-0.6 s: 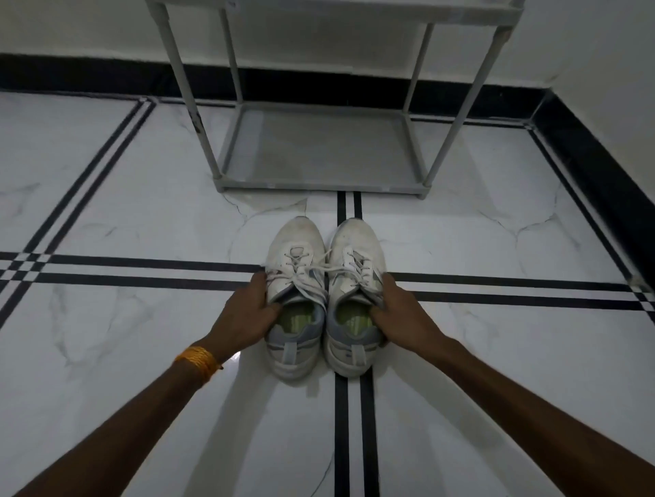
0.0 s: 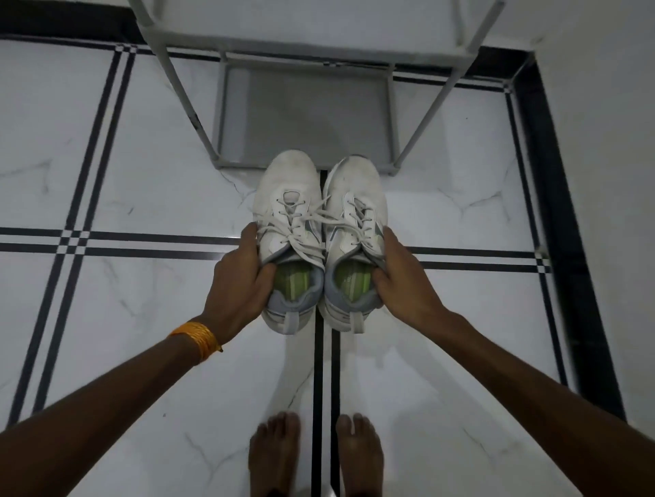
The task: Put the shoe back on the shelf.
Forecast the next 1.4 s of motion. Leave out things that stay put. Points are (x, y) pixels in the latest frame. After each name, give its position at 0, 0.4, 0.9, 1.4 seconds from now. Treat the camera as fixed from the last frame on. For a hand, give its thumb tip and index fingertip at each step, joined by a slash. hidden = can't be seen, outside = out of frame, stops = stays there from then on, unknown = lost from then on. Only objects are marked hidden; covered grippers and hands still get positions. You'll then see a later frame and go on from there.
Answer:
white left sneaker: (291, 241) outside outside outside
white right sneaker: (353, 242) (455, 5) outside outside
left hand: (275, 254)/(264, 218) outside outside outside
right hand: (375, 267)/(375, 229) (510, 58)/outside outside outside

